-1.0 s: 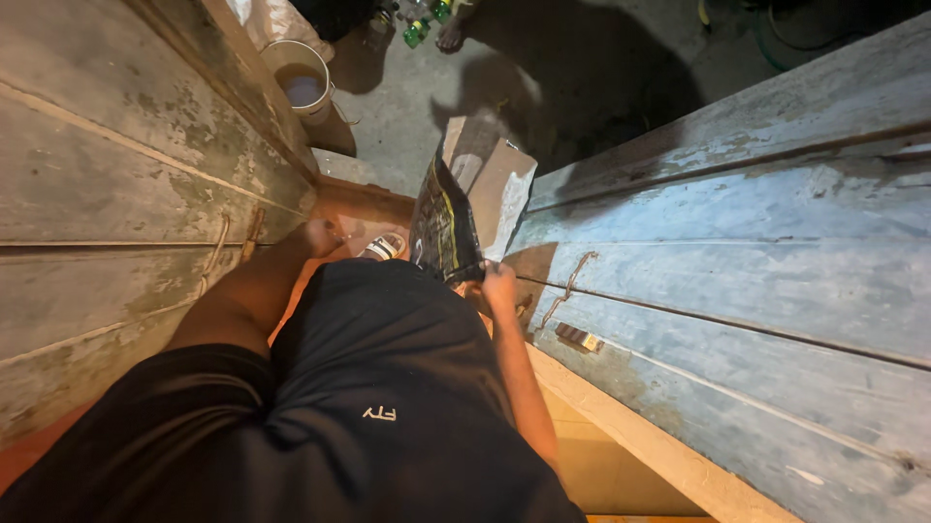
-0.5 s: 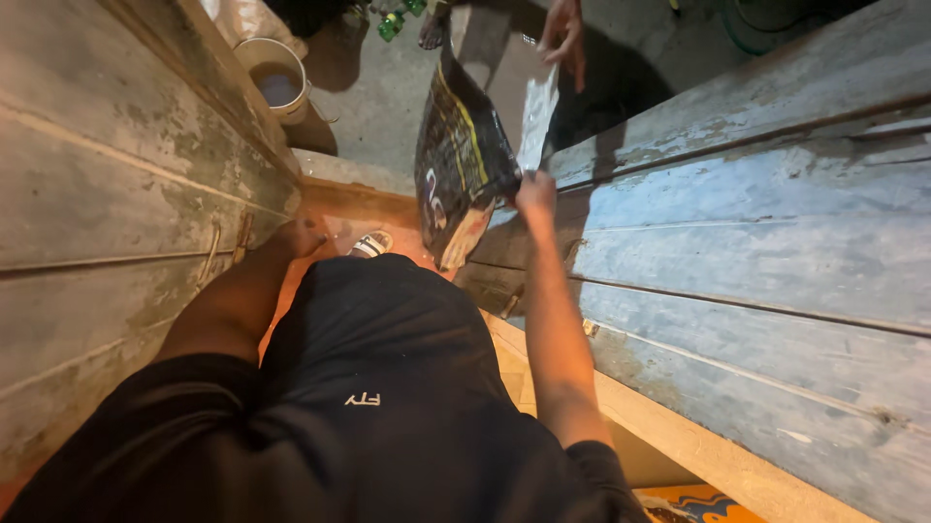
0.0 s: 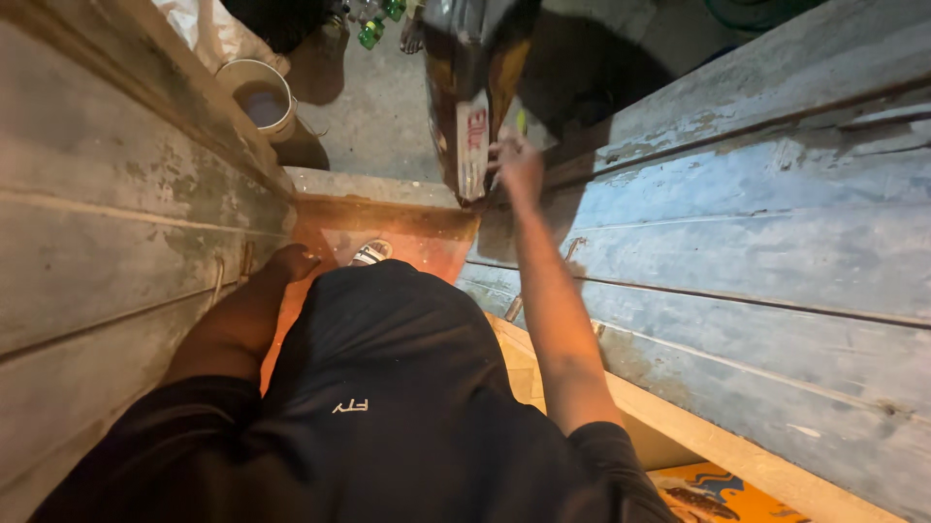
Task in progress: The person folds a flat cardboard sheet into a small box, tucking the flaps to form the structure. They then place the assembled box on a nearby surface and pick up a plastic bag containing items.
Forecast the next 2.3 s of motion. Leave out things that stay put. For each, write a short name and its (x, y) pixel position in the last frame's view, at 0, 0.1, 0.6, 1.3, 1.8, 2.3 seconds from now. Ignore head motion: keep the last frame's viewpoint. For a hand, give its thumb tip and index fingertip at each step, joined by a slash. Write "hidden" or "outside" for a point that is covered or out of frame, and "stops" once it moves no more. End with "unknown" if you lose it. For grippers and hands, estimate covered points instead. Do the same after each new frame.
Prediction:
left hand: (335, 255)/(316, 239) (334, 252)/(317, 234) (386, 176)/(371, 148) (423, 157)/(406, 160) (424, 190)/(413, 189) (404, 218)/(397, 214)
right hand: (504, 139)/(498, 138) (475, 177)/(472, 171) (451, 222)/(499, 182) (483, 163)/(494, 194) (474, 188)/(485, 214) (461, 260)/(473, 272)

